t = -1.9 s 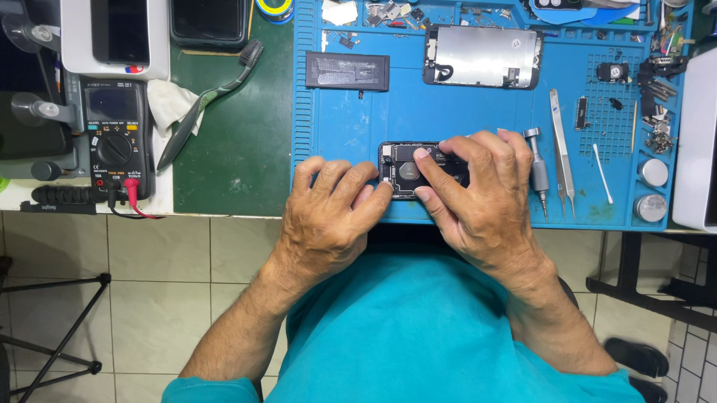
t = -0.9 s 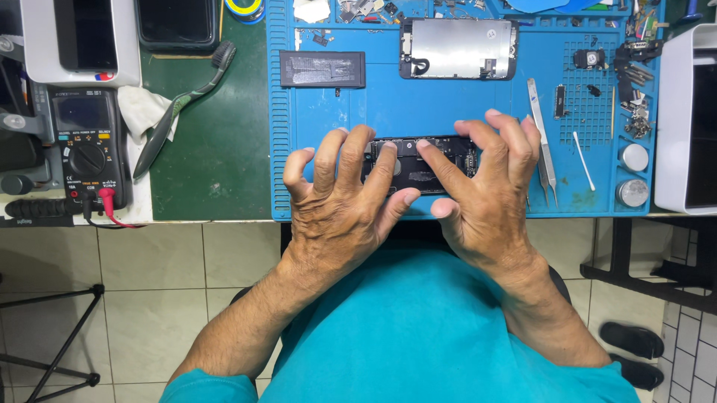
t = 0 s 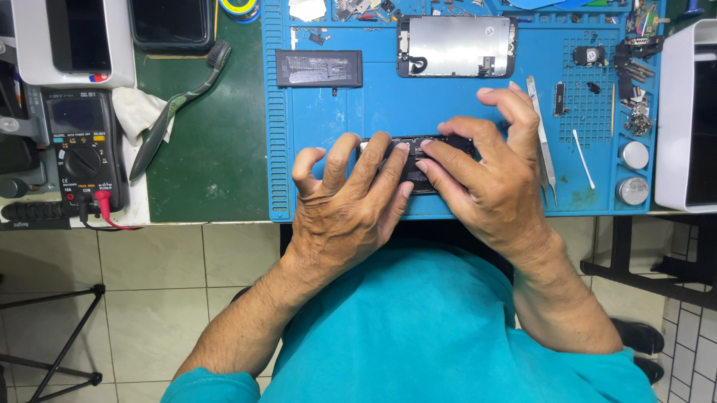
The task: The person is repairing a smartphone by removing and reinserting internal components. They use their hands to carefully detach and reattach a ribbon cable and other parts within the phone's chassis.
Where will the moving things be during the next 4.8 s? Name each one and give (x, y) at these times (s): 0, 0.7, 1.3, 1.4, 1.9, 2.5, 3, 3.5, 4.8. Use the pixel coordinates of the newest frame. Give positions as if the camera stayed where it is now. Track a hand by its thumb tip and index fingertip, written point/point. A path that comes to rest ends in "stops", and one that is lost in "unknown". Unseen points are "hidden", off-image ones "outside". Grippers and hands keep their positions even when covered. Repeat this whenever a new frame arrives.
left hand: (405, 178)/(401, 146) (406, 183)/(402, 148) (406, 182)/(402, 151) (406, 182)/(402, 151) (406, 183)/(402, 152) (387, 153)/(393, 152) (390, 148)/(399, 143) (393, 150)/(398, 150) (387, 140)/(391, 145)
right hand: (418, 154)/(428, 147) (421, 153)/(429, 155) (422, 161)/(433, 155) (421, 158)/(433, 150) (424, 154)/(429, 150) (454, 147)/(458, 143) (453, 154)/(445, 148) (451, 150)/(445, 146) (417, 142)/(418, 142)

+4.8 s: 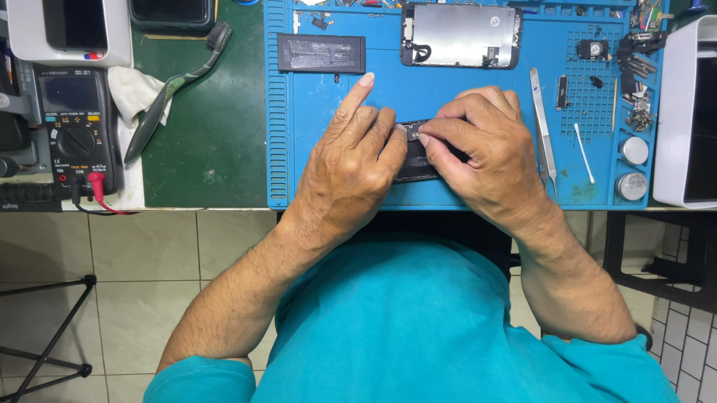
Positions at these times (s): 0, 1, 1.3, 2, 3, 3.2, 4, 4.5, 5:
L-shaped phone logic board: (411, 132) (408, 130) (405, 130) (405, 131) (405, 135) (401, 137) (396, 136) (396, 138) (403, 143)
left hand: (393, 125)/(396, 131) (384, 121)/(390, 138) (383, 121)/(390, 137) (382, 120)/(389, 136) (362, 137)/(364, 117) (382, 194)/(362, 118) (379, 185)/(345, 113) stops
right hand: (422, 130)/(422, 130) (427, 153)/(423, 139) (426, 149)/(420, 134) (434, 148)/(425, 134) (469, 129)/(460, 115) (451, 140)/(447, 106) (425, 145)/(430, 99) (425, 140)/(424, 118) (433, 151)/(437, 126)

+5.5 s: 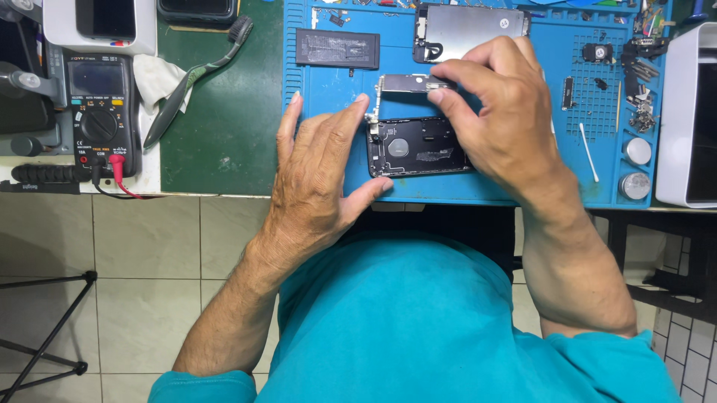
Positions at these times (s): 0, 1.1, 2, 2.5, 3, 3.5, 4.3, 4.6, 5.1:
black open phone chassis: (425, 147) (421, 146) (421, 144) (419, 144) (418, 144) (417, 143) (422, 144) (428, 142) (439, 143)
black ribbon cable: (437, 128) hidden (480, 118) (487, 127) (486, 118) (484, 118) (465, 124) (446, 124) (446, 125)
left hand: (391, 187)/(362, 102) (407, 141)/(398, 137) (455, 125)/(466, 111) (467, 125)/(468, 114) (459, 114)/(459, 114) (452, 116)/(456, 119) (451, 122)/(443, 119) (438, 131)/(432, 101) (440, 123)/(441, 123)
right hand: (433, 88)/(437, 68) (436, 133)/(439, 129) (488, 124)/(492, 126) (502, 124)/(496, 133) (503, 116)/(496, 130) (498, 119)/(492, 123) (470, 125)/(467, 126) (448, 131)/(449, 103) (442, 132)/(440, 105)

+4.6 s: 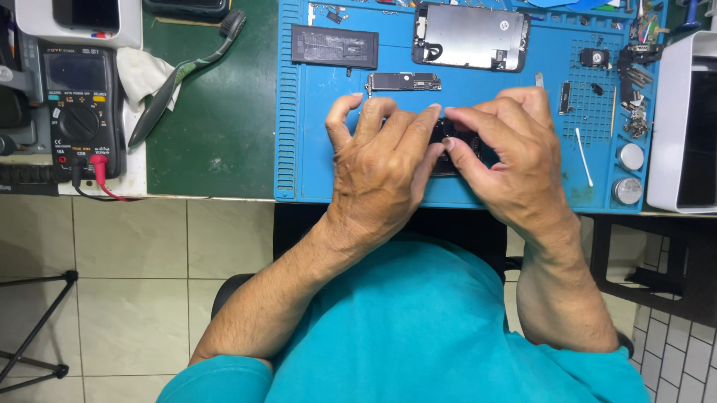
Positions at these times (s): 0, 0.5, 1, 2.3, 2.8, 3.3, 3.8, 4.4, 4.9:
black open phone chassis: (428, 148) (438, 148) (439, 148) (443, 148) (440, 145) (422, 145) stops
black ribbon cable: (445, 128) (448, 128) (447, 131) (447, 130) (441, 130) (430, 129) (425, 127) (431, 124) (431, 124)
left hand: (438, 137)/(434, 106) (441, 129)/(441, 128) (427, 126)/(426, 139) (439, 123)/(428, 131) (421, 135)/(420, 134) (399, 135)/(411, 123) (391, 141)/(407, 121) (396, 139)/(418, 118) (393, 142)/(418, 120)
right hand: (447, 136)/(449, 107) (441, 136)/(439, 109) (462, 132)/(453, 121) (454, 133)/(448, 125) (446, 132)/(447, 123) (431, 127)/(436, 123) (429, 127)/(435, 124) (442, 150)/(434, 133) (442, 146)/(432, 128)

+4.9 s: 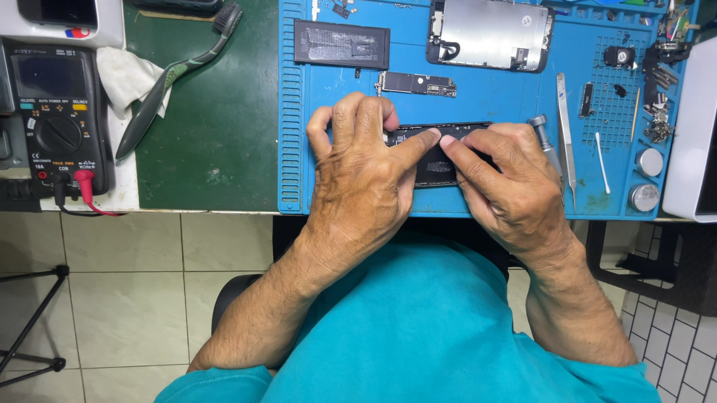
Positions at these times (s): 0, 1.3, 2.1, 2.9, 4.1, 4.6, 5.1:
left hand: (407, 153)/(435, 131) (402, 152)/(438, 132) (402, 150)/(435, 135) (402, 154)/(435, 131) (416, 145)/(431, 137) (407, 149)/(431, 135) (394, 105)/(409, 76)

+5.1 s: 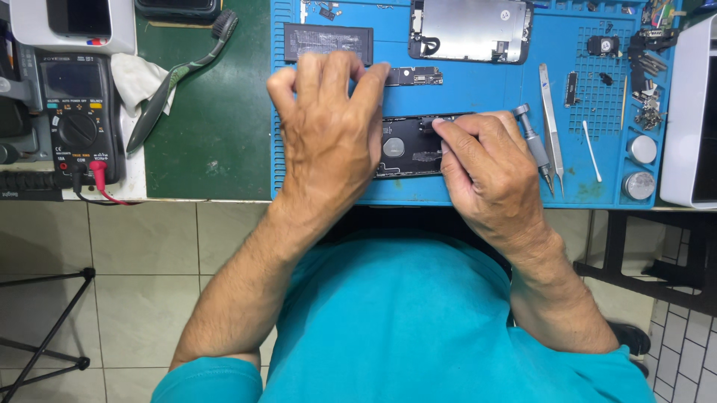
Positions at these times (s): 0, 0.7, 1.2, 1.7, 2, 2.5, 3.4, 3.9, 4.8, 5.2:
L-shaped phone logic board: (401, 76) (400, 79) (397, 84) (391, 80) (403, 99) (413, 124) (411, 126) (407, 126) (403, 131) (404, 131)
left hand: (370, 94)/(383, 66) (391, 82)/(377, 64) (379, 94)/(367, 72) (374, 77)/(373, 68) (387, 90)/(386, 98) (400, 115)/(399, 127) (352, 127)/(360, 129) (357, 140)/(363, 138) (380, 191)/(359, 125) (381, 192)/(360, 126)
right hand: (448, 138)/(439, 120) (460, 134)/(460, 110) (457, 134)/(458, 113) (455, 137)/(457, 114) (465, 135)/(461, 108) (446, 132)/(447, 105) (444, 127)/(441, 107) (441, 127)/(439, 108) (438, 129)/(430, 110) (438, 132)/(430, 113)

